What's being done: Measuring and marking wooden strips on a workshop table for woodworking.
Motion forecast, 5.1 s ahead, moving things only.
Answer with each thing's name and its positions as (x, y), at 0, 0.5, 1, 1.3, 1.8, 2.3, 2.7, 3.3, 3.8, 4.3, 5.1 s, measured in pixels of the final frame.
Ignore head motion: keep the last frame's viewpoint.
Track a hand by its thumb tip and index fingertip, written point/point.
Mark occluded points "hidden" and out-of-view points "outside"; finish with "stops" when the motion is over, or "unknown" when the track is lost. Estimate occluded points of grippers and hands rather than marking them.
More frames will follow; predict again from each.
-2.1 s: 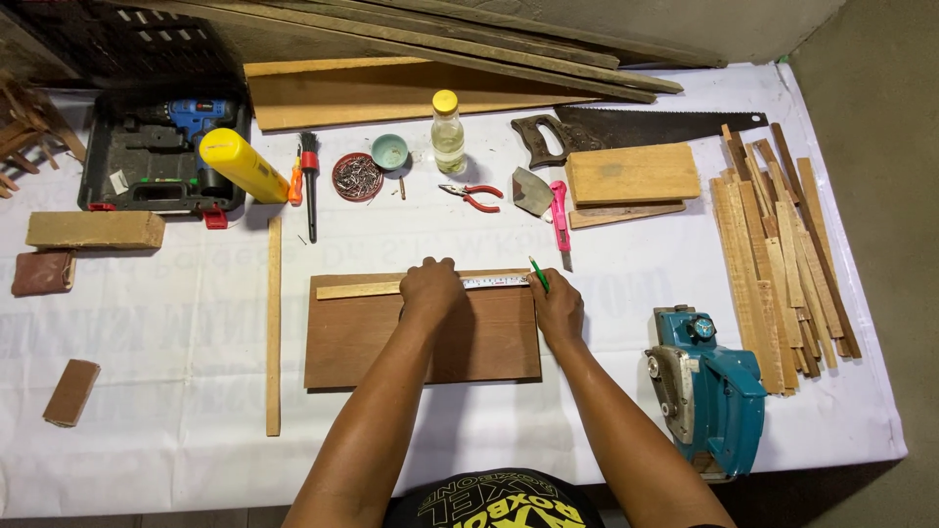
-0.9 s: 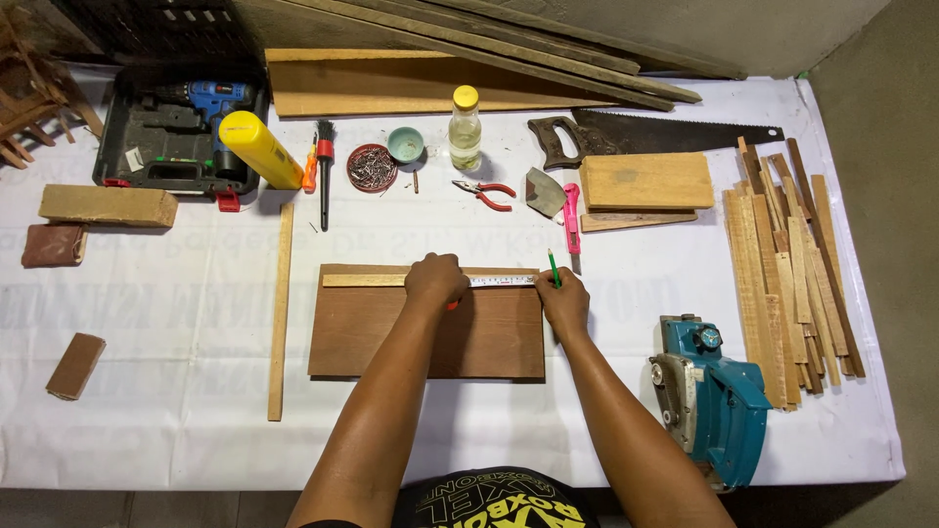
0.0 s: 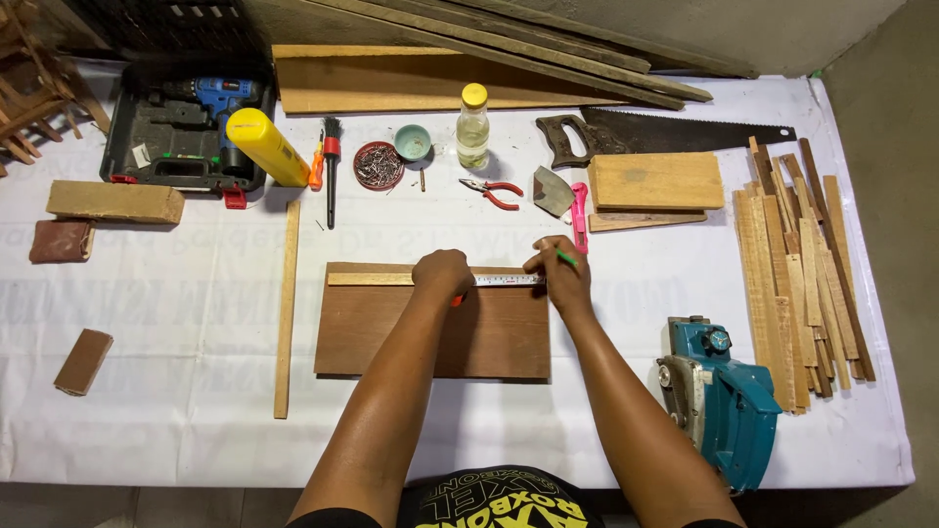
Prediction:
orange tape measure: (456, 299) (457, 299) (457, 297) (457, 298) (457, 298) (459, 298) (456, 299) (449, 319) (385, 306) (394, 305) (401, 299)
green pencil: (565, 258) (526, 282) (587, 255) (528, 262) (519, 257) (518, 259) (535, 256) (559, 271) (498, 283) stops
left hand: (459, 281)/(459, 276) (463, 280)/(460, 275) (459, 279)/(457, 275) (463, 279)/(459, 274) (461, 283)/(459, 275) (463, 285)/(460, 276) (470, 284)/(463, 278) (480, 307)/(463, 307) (413, 294)/(400, 294) (415, 288)/(399, 287) (402, 285)/(399, 285)
right hand: (543, 241)/(534, 248) (504, 266)/(502, 262) (569, 231)/(552, 230) (500, 260)/(499, 264) (495, 259)/(498, 273) (494, 261)/(498, 275) (511, 251)/(507, 261) (551, 266)/(548, 261) (491, 292)/(495, 283) (482, 287)/(494, 287) (483, 284)/(494, 291)

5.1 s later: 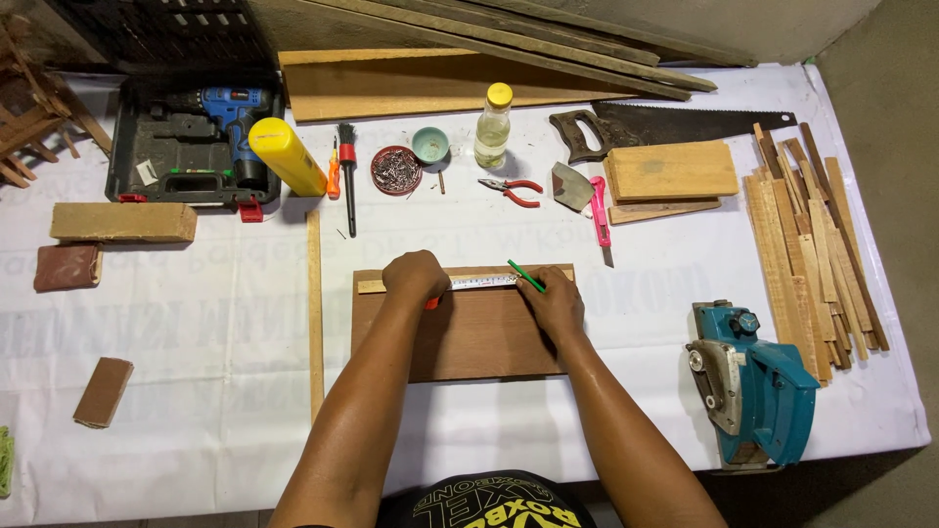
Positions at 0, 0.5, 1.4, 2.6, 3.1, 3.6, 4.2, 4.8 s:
orange tape measure: (433, 302) (434, 302) (435, 303) (402, 316) (345, 315) (374, 312) (372, 307) (381, 306)
green pencil: (527, 276) (524, 275) (486, 264) (505, 288) (478, 298) (481, 297) (483, 287) (482, 285)
left hand: (433, 287)/(429, 288) (431, 288)/(430, 288) (434, 287)/(430, 284) (434, 304)/(419, 303) (382, 300)/(368, 306) (401, 295)/(389, 295) (403, 290)/(388, 295) (396, 285)/(381, 284)
right hand: (518, 282)/(527, 288) (517, 282)/(526, 282) (472, 259)/(469, 273) (489, 280)/(490, 275) (461, 295)/(465, 287) (463, 291)/(473, 284) (465, 286)/(476, 276) (464, 285)/(474, 275)

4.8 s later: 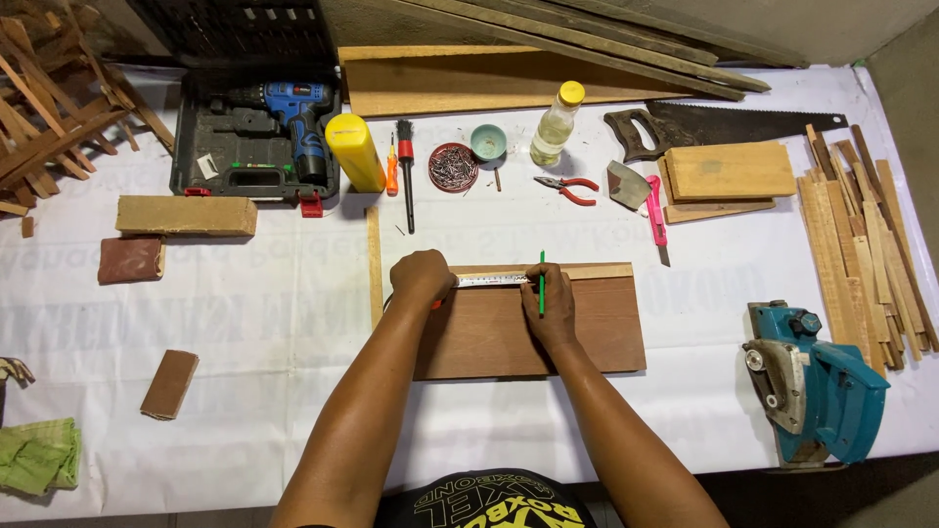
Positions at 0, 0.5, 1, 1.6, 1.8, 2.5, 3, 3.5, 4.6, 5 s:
orange tape measure: (437, 302) (438, 299) (438, 298) (458, 284) (457, 286) (456, 286) (457, 285) (435, 317) (488, 341) (480, 332)
green pencil: (541, 283) (542, 283) (540, 283) (521, 279) (495, 271) (494, 263) (512, 259) (548, 312) (514, 316) (539, 317)
left hand: (453, 282)/(436, 281) (445, 281)/(436, 281) (446, 282)/(437, 281) (441, 284)/(439, 279) (444, 281)/(438, 275) (441, 284)/(437, 283) (444, 285)/(437, 279) (465, 304)/(451, 301) (501, 332)/(483, 312) (483, 309)/(468, 301)
right hand: (523, 283)/(533, 273) (523, 283)/(532, 274) (522, 282)/(532, 273) (507, 263)/(504, 240) (476, 265)/(472, 258) (476, 258)/(480, 273) (488, 252)/(482, 255) (532, 304)/(529, 293) (539, 312)/(540, 310) (492, 329)/(493, 312)

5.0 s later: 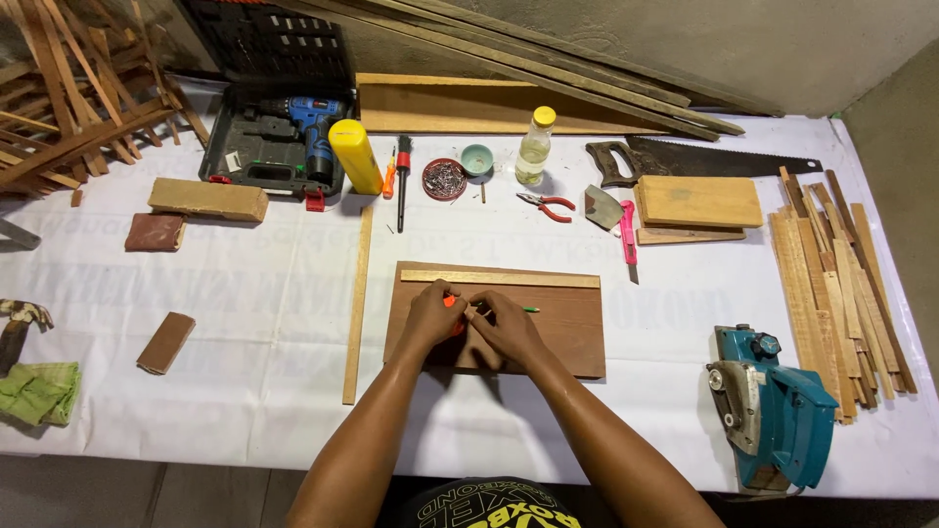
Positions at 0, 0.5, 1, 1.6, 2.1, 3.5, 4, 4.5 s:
orange tape measure: (453, 312) (350, 287) (287, 272) stops
left hand: (464, 300)/(452, 293) (360, 285)/(357, 260) (302, 276)/(300, 256) (433, 272)/(435, 261) (474, 280)/(479, 266) (408, 282)/(407, 266) (307, 277)/(297, 250) (188, 290)/(160, 266)
right hand: (468, 314)/(471, 301) (379, 281)/(380, 270) (325, 284)/(330, 263) (432, 281)/(438, 271) (548, 291)/(542, 270) (446, 280)/(445, 262) (336, 271)/(328, 250) (199, 279)/(181, 258)

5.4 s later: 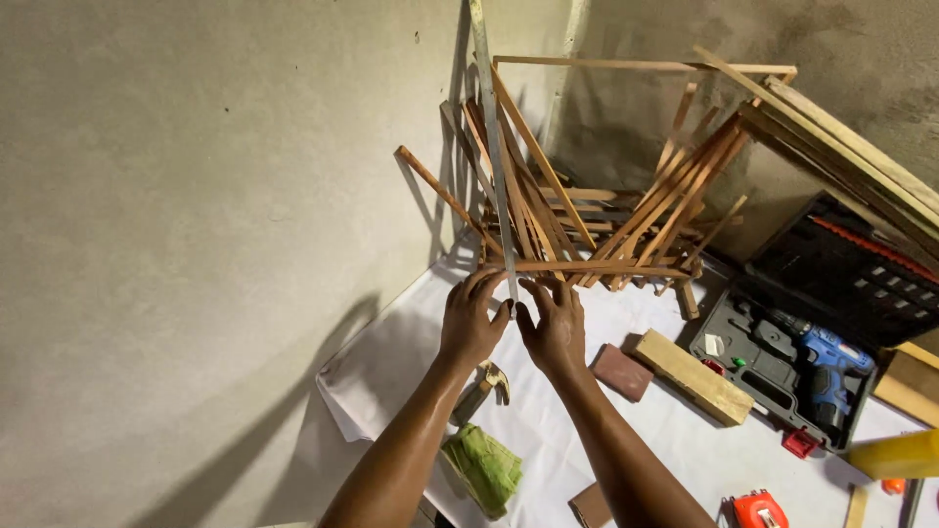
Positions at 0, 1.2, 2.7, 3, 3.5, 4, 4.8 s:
long steel ruler: (493, 147) (485, 147) (729, 378) (833, 453) outside outside outside
left hand: (508, 306)/(504, 272) (493, 190)/(493, 181) (697, 377)/(722, 353) (772, 433)/(800, 411) outside outside outside
right hand: (519, 307)/(525, 280) (490, 218)/(502, 193) (707, 397)/(730, 383) (800, 467)/(826, 454) outside outside outside

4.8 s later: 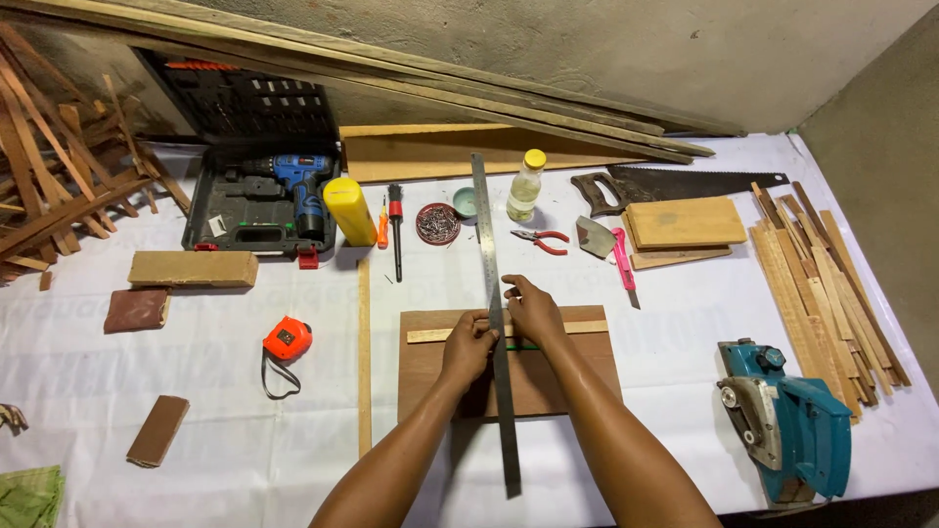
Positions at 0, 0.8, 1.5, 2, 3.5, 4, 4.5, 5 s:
green pencil: (521, 349) (521, 349) (551, 356) (565, 341) stops
clear bottle with yellow cap: (525, 188) (525, 188) (525, 188) (525, 188) (526, 178) (573, 170) (692, 197) (718, 247)
short pale wooden strip: (508, 330) (508, 330) (508, 330) (516, 330) (508, 303) stops
left hand: (497, 331)/(490, 316) (491, 337)/(487, 325) (538, 357)/(529, 352) (504, 334)/(498, 321) (524, 197)/(508, 157) (571, 181)/(567, 148) (685, 213)/(684, 180) (706, 263)/(711, 231)
right hand: (512, 299)/(506, 279) (512, 352)/(513, 347) (559, 354)/(559, 349) (548, 341)/(548, 334) (522, 186)/(546, 152) (563, 174)/(581, 156) (683, 204)/(703, 192) (710, 252)/(730, 238)

